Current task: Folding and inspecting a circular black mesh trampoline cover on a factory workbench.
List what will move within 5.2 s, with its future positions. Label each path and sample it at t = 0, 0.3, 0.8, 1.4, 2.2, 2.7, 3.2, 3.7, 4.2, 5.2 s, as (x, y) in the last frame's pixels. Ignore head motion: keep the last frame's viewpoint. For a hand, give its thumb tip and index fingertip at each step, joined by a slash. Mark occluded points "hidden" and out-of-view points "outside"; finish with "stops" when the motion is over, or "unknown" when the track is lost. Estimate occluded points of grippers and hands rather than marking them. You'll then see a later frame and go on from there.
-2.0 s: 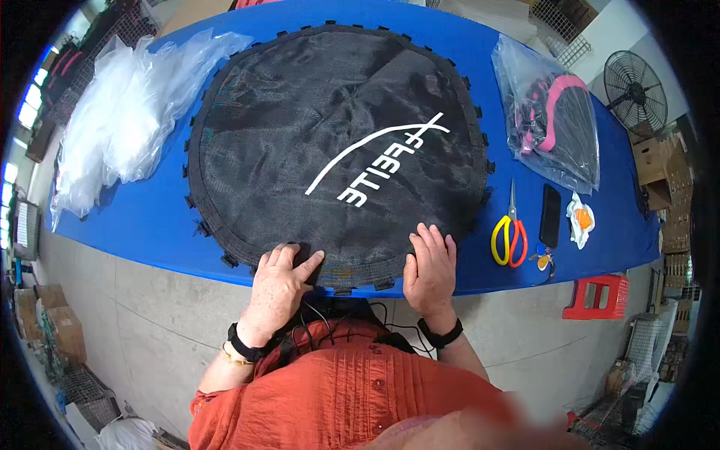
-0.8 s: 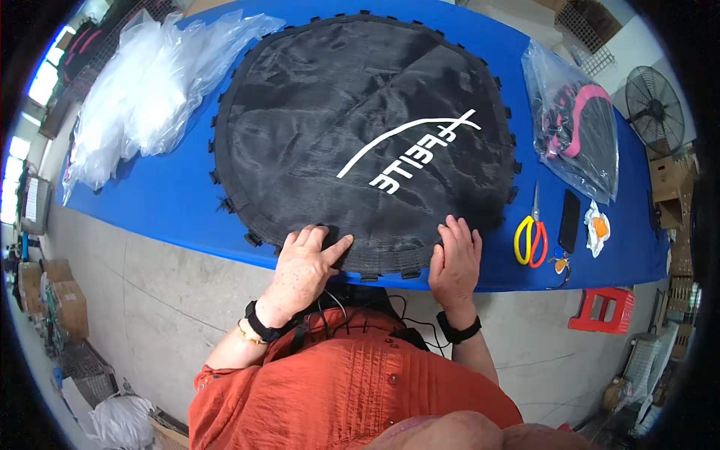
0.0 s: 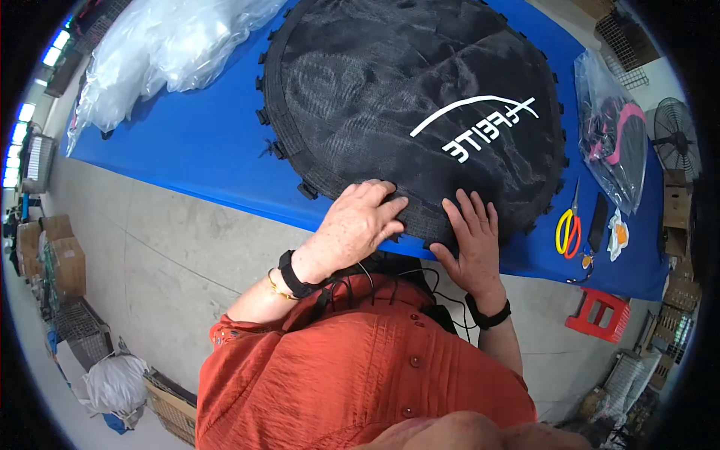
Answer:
left hand: (398, 229)/(407, 198) (366, 188)/(364, 155) (364, 184)/(364, 151) unknown

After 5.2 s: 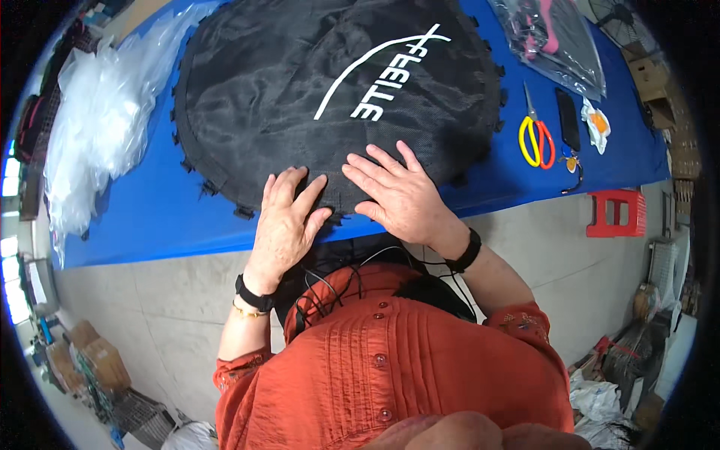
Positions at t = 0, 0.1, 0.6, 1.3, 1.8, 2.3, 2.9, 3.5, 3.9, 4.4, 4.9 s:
left hand: (328, 212)/(321, 177) (328, 210)/(321, 175) (330, 208)/(322, 172) (253, 184)/(234, 167) (280, 193)/(237, 164) (314, 202)/(304, 173) (341, 215)/(343, 177) unknown
right hand: (359, 209)/(348, 168) (385, 190)/(379, 151) (440, 142)/(456, 111) (385, 209)/(382, 166) (416, 186)/(417, 148) (395, 196)/(391, 169) (381, 190)/(373, 175) (371, 178)/(368, 160) (367, 172)/(372, 158) (369, 172)/(372, 157) (377, 170)/(373, 161)

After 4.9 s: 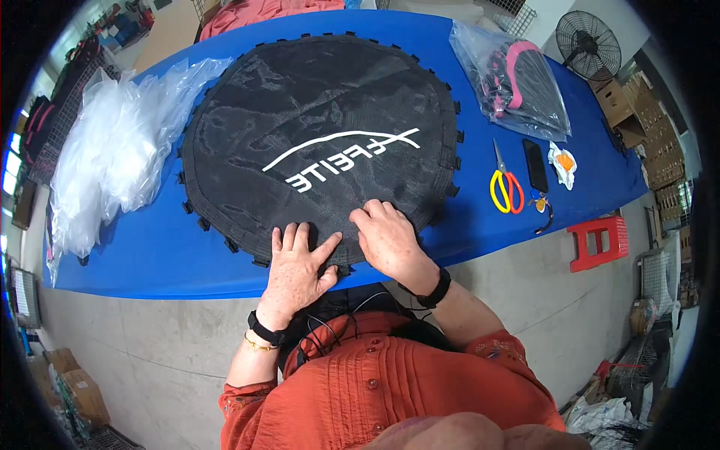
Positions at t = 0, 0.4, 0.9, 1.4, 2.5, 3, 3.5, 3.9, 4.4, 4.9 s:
left hand: (331, 269)/(339, 234) (331, 268)/(338, 234) (330, 269)/(337, 235) (330, 268)/(337, 234) (333, 268)/(334, 237) (332, 267)/(323, 240) stops
right hand: (363, 230)/(359, 223) (361, 231)/(357, 223) (355, 231)/(354, 221) (353, 230)/(354, 223) (346, 228)/(357, 217) (338, 224)/(355, 212) (325, 214)/(350, 205) (328, 211)/(350, 204) (352, 229)/(359, 221) (359, 235)/(359, 224)

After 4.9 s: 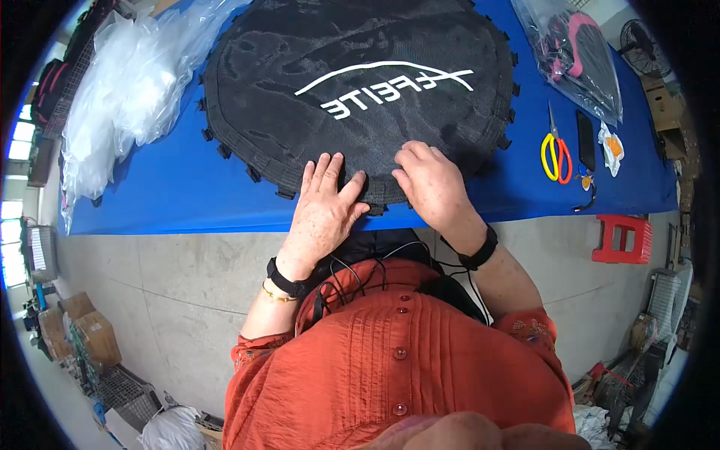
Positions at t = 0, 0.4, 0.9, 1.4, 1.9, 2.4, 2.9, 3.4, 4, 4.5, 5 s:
right hand: (398, 174)/(399, 162) (396, 174)/(400, 162) (397, 171)/(398, 166) (396, 174)/(394, 166) (394, 176)/(393, 166) (391, 178)/(392, 168) (386, 172)/(390, 167) (377, 170)/(389, 163) (393, 168)/(398, 161) (381, 165)/(397, 160) (387, 166)/(398, 160)

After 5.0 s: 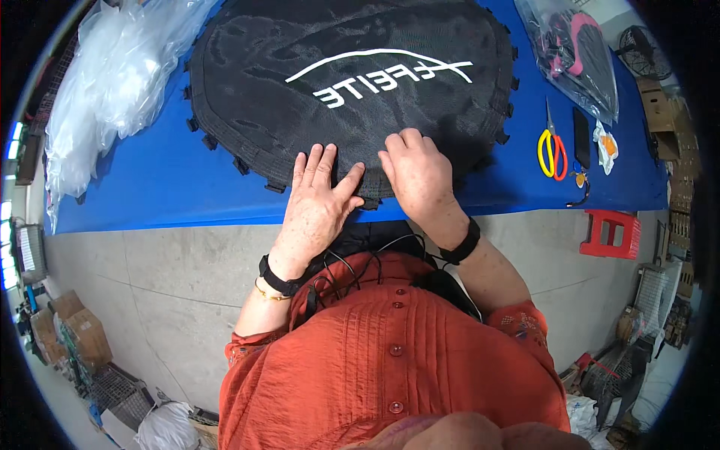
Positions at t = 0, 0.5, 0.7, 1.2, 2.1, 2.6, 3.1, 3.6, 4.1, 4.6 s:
round black mesh trampoline mat with white logo: (353, 54) (353, 54) (353, 54) (353, 54) (353, 54) (353, 54) (353, 54) (353, 54) (369, 59) (354, 70)
left hand: (359, 198)/(361, 164) (354, 199)/(358, 165) (345, 195)/(352, 162) (376, 191)/(376, 156) (377, 194)/(377, 159) (377, 193)/(379, 158) (373, 191)/(374, 158) (383, 199)/(370, 152) (313, 190)/(338, 155) (252, 198)/(276, 166)
right hand: (381, 157)/(393, 151) (434, 148)/(436, 143) (448, 147)/(454, 143) (417, 146)/(427, 149) (453, 122)/(459, 121) (462, 120)/(462, 111) (469, 165)/(458, 138) (467, 165)/(460, 144) (451, 191)/(450, 173) (423, 215)/(416, 201)

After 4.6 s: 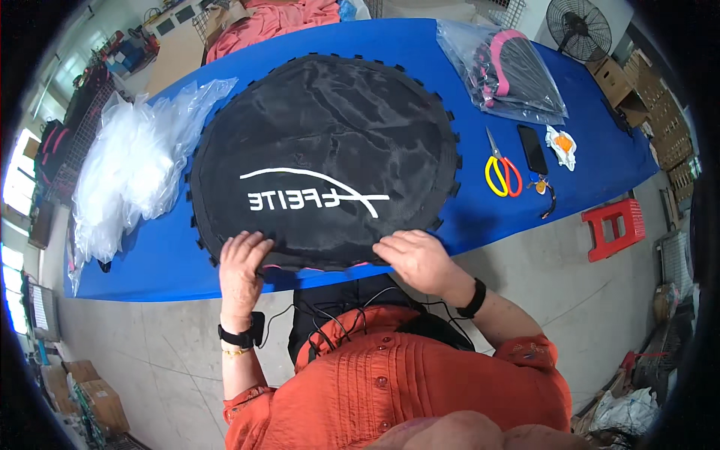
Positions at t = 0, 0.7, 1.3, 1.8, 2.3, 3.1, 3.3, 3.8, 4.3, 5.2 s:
left hand: (253, 269)/(268, 241) (218, 259)/(205, 246) (211, 261)/(191, 252) (241, 269)/(225, 260) (274, 240)/(265, 222) (329, 253)/(315, 229) (322, 244)/(287, 207) (313, 243)/(275, 208) (282, 235)/(244, 213) (243, 219)/(240, 217)
right hand: (389, 263)/(381, 251) (427, 244)/(417, 210) (369, 287)/(364, 275) (438, 214)/(421, 197) (412, 237)/(403, 219) (361, 262)/(348, 229) (372, 249)/(364, 215) (400, 222)/(402, 191) (405, 222)/(404, 191) (406, 215)/(403, 189)

